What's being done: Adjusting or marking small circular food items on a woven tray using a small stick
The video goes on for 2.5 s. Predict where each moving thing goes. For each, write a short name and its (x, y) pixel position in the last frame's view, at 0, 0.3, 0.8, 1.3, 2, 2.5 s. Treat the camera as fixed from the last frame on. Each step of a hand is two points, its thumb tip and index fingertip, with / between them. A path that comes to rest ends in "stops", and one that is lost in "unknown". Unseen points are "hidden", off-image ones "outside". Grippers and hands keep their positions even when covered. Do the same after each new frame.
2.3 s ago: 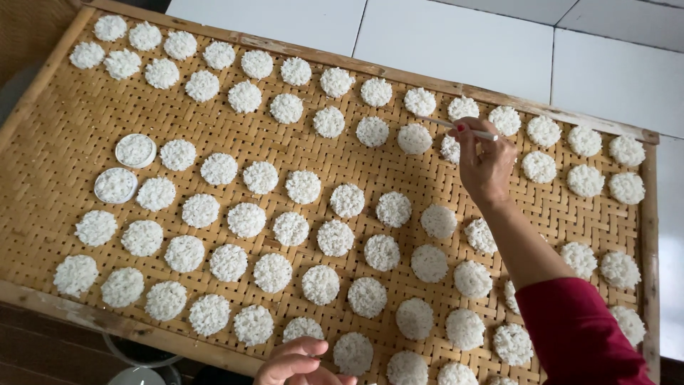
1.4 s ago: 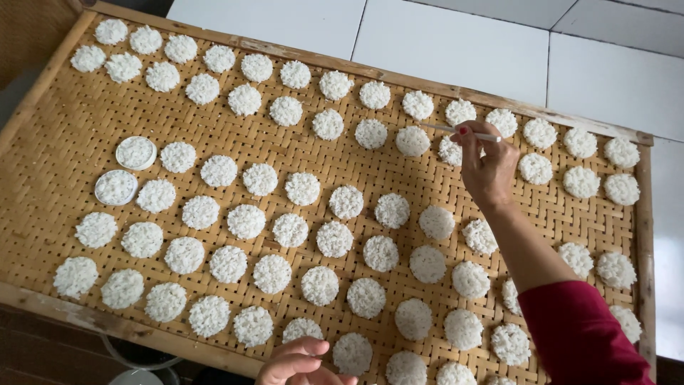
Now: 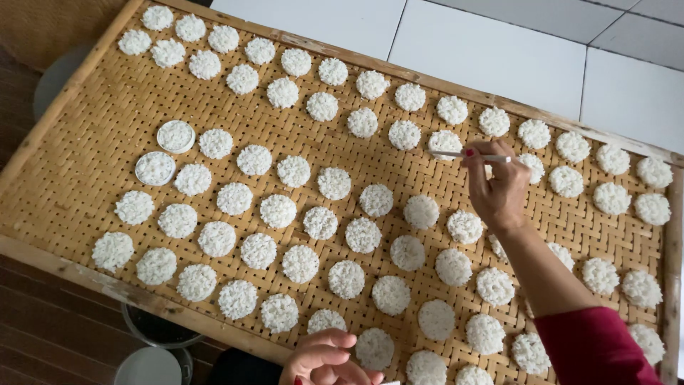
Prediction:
thin white stick: (470, 156) (477, 160) (477, 134) (433, 131) (414, 148) (401, 143)
thin white stick: (389, 383) outside hidden hidden hidden (60, 346)
left hand: (314, 380)/(341, 355) (305, 377)/(342, 352) (327, 383)/(344, 354) (361, 376)/(352, 368) (365, 383)/(356, 372) (48, 316)/(38, 308)
right hand: (474, 146)/(465, 147) (487, 153)/(477, 160) (476, 129)/(467, 128) (437, 122)/(430, 126) (418, 145)/(411, 142) (408, 140)/(398, 139)

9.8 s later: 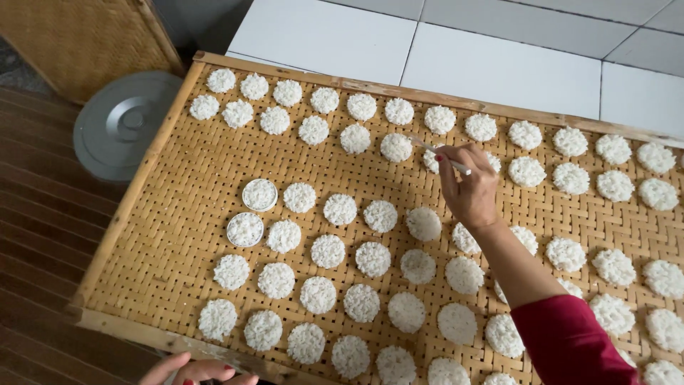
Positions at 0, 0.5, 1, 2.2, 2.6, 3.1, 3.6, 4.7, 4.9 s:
thin white stick: (441, 155) (436, 149) (425, 151) (395, 168) (395, 166) (383, 160) (376, 147) (378, 138) (365, 140)
thin white stick: hidden (281, 384) outside outside outside outside outside hidden hidden
left hand: (185, 363)/(227, 372) outside/(195, 350) outside/(192, 352) (194, 383)/(193, 349) outside/(189, 354) (193, 384)/(190, 353) (195, 382)/(192, 351) outside/(197, 357) outside/(198, 356)
right hand: (443, 151)/(439, 153) (440, 146)/(433, 145) (426, 151)/(421, 150) (392, 166)/(389, 166) (394, 165)/(392, 164) (383, 159)/(379, 160) (378, 149)/(374, 144) (377, 137)/(372, 136) (365, 139)/(361, 137)

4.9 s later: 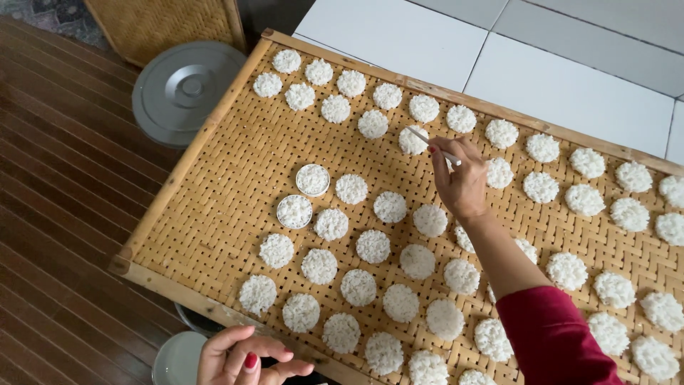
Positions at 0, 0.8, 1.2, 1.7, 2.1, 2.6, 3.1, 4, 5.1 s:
thin white stick: (434, 145) (452, 129) (461, 135) (468, 129) (466, 127) (473, 127) (464, 124) (467, 133) (469, 135)
right hand: (434, 145)/(431, 142) (460, 124)/(454, 125) (465, 131)/(460, 133) (477, 123)/(469, 126) (475, 121)/(468, 122) (483, 117)/(477, 118) (472, 116)/(466, 117) (474, 127)/(468, 126) (478, 126)/(472, 130)

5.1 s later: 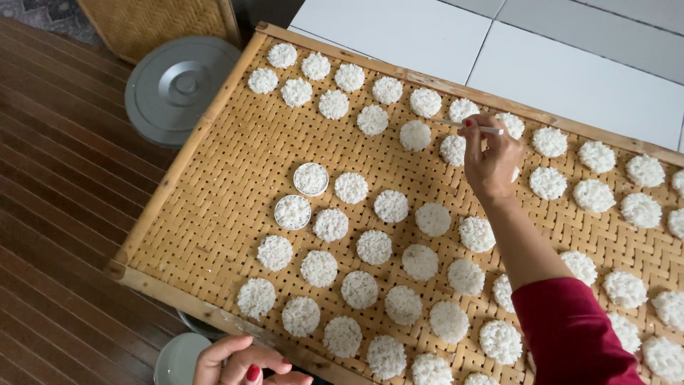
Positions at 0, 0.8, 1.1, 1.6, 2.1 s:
thin white stick: (466, 126) (463, 123) (466, 122) (505, 128) (653, 292)
thin white stick: hidden hidden hidden (238, 371) (161, 195)
left hand: (244, 371)/(246, 340) (243, 369)/(245, 338) (244, 369)/(245, 339) (168, 368)/(165, 326) (171, 185)/(167, 197)
right hand: (475, 117)/(469, 121) (472, 116)/(466, 118) (474, 114)/(467, 116) (516, 122)/(507, 117) outside/(665, 324)

